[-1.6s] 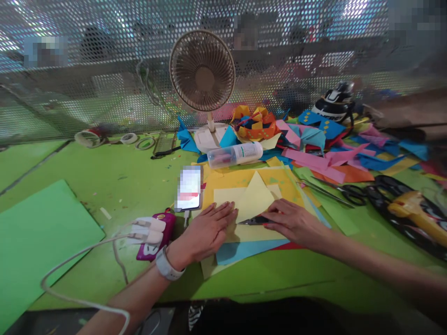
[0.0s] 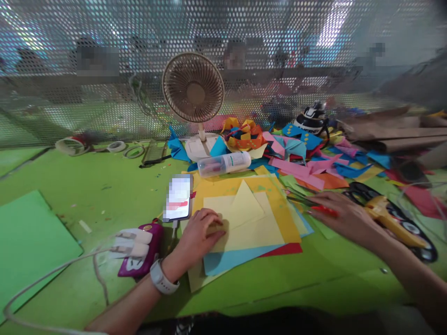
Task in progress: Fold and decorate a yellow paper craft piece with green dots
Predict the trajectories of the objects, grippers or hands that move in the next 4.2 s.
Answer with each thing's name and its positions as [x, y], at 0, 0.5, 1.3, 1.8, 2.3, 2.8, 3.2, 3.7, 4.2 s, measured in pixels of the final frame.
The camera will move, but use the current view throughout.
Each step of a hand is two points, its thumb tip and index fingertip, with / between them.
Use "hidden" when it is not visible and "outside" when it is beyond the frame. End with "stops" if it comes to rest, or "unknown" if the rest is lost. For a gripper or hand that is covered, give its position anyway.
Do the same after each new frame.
orange utility knife: [320, 209] [330, 209] stops
pale yellow folded paper: [243, 207] [240, 201] [241, 209] [231, 209] [235, 217] [238, 223] [238, 215] [237, 211] [227, 221]
pale yellow paper strip: hidden [235, 215] [309, 179] stops
left hand: [224, 231]/[222, 222] [223, 230]/[224, 213] [221, 230]/[225, 211] [217, 225]/[209, 194] [213, 221]/[215, 215] [222, 210]/[224, 202] [220, 206]/[220, 198] [214, 208]/[212, 208] [194, 200]/[211, 198]
right hand: [311, 212]/[305, 200] [246, 217]/[247, 208] [265, 222]/[246, 212] [254, 203]/[248, 203] unknown

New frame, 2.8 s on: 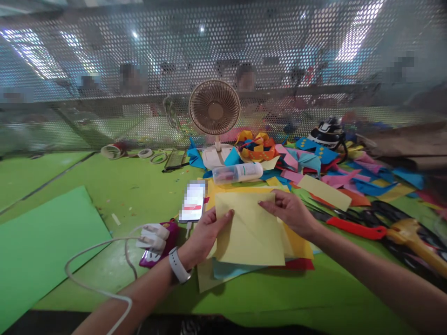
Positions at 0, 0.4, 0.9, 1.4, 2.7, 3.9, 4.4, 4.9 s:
pale yellow folded paper: [248, 227] [248, 220] [248, 217] [238, 225] [250, 217] [250, 221] [250, 218] [250, 215]
left hand: [234, 213]/[236, 207] [232, 210]/[232, 203] [227, 211]/[224, 211] [209, 202]/[224, 202] [244, 227]/[239, 220] [242, 231]/[246, 224] [236, 228]/[248, 221] [237, 227]/[241, 225]
right hand: [262, 204]/[261, 204] [266, 212]/[265, 202] [269, 212]/[267, 215] [281, 220]/[267, 220] [273, 207]/[273, 214] [267, 228]/[257, 219] [274, 249]/[260, 244] [277, 227]/[264, 224]

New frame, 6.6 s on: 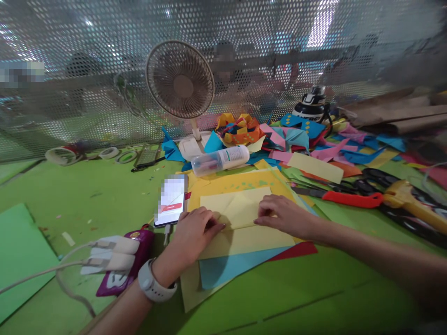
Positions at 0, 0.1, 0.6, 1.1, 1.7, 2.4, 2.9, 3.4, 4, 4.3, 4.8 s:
pale yellow folded paper: [242, 212] [241, 212] [248, 209] [249, 211] [251, 212] [245, 220] [246, 223] [249, 218] [245, 213] stops
left hand: [225, 223]/[214, 229] [223, 223]/[212, 229] [241, 238]/[242, 213] [260, 278]/[254, 221] [259, 278]/[254, 222] [264, 278]/[254, 221] [272, 290]/[258, 229] [268, 284]/[256, 228] [267, 282]/[256, 228] unknown
right hand: [255, 220]/[263, 222] [257, 221]/[264, 222] [260, 220]/[266, 220] [262, 222]/[268, 222] [274, 207]/[276, 204] [262, 265]/[250, 222] [263, 263]/[250, 223] [262, 263]/[252, 223] [262, 262]/[253, 223] [263, 261]/[252, 222] [265, 264]/[255, 223]

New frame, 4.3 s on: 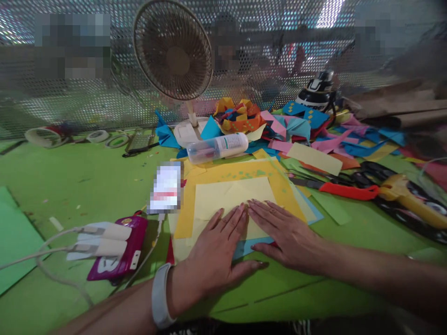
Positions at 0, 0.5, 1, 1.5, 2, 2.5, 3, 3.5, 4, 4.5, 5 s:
pale yellow folded paper: [242, 201] [242, 202] [240, 205] [223, 212] [237, 207] [237, 206] [247, 205] [245, 206] [235, 209] [228, 212] [239, 203]
right hand: [256, 249]/[247, 211] [259, 251]/[250, 212] [285, 246]/[275, 206] [221, 227]/[243, 227] [258, 220]/[279, 219] [255, 218]/[275, 218] [252, 219]/[271, 218] [253, 220]/[271, 217] [254, 221]/[274, 219] [253, 222]/[275, 220] [263, 215]/[259, 216]

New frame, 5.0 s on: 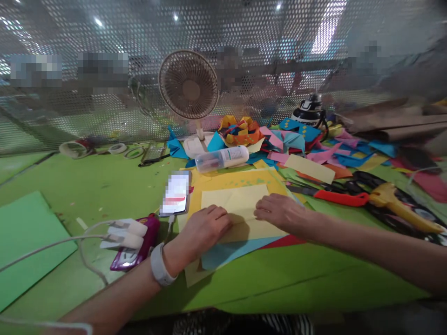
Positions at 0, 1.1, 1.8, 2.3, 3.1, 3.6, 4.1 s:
left hand: [232, 225]/[230, 226] [225, 216]/[229, 213] [251, 252]/[248, 209] unknown
right hand: [262, 218]/[259, 219] [257, 208]/[257, 211] [259, 206]/[262, 211] [268, 203]/[273, 206] [251, 249]/[243, 211] [262, 246]/[252, 211] [273, 243]/[262, 208]

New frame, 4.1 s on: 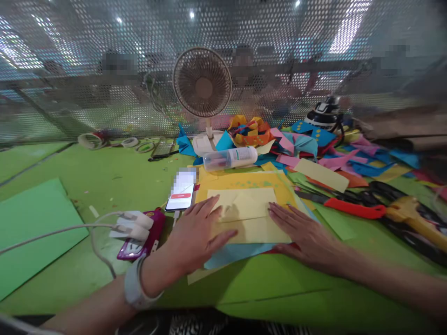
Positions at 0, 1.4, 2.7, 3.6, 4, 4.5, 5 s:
pale yellow folded paper: [242, 209] [229, 214] [228, 216] [235, 210] [237, 209] [248, 210] [244, 209]
left hand: [234, 234]/[226, 211] [228, 223]/[224, 222] [217, 223]/[210, 226] [248, 249]/[238, 214] [258, 263]/[241, 215] [258, 262]/[246, 213] [258, 262]/[247, 214]
right hand: [277, 247]/[268, 211] [236, 225]/[229, 207] [237, 216]/[228, 203] [236, 215]/[228, 201] [239, 216]/[240, 214] [269, 208]/[274, 212] [249, 247]/[242, 212]

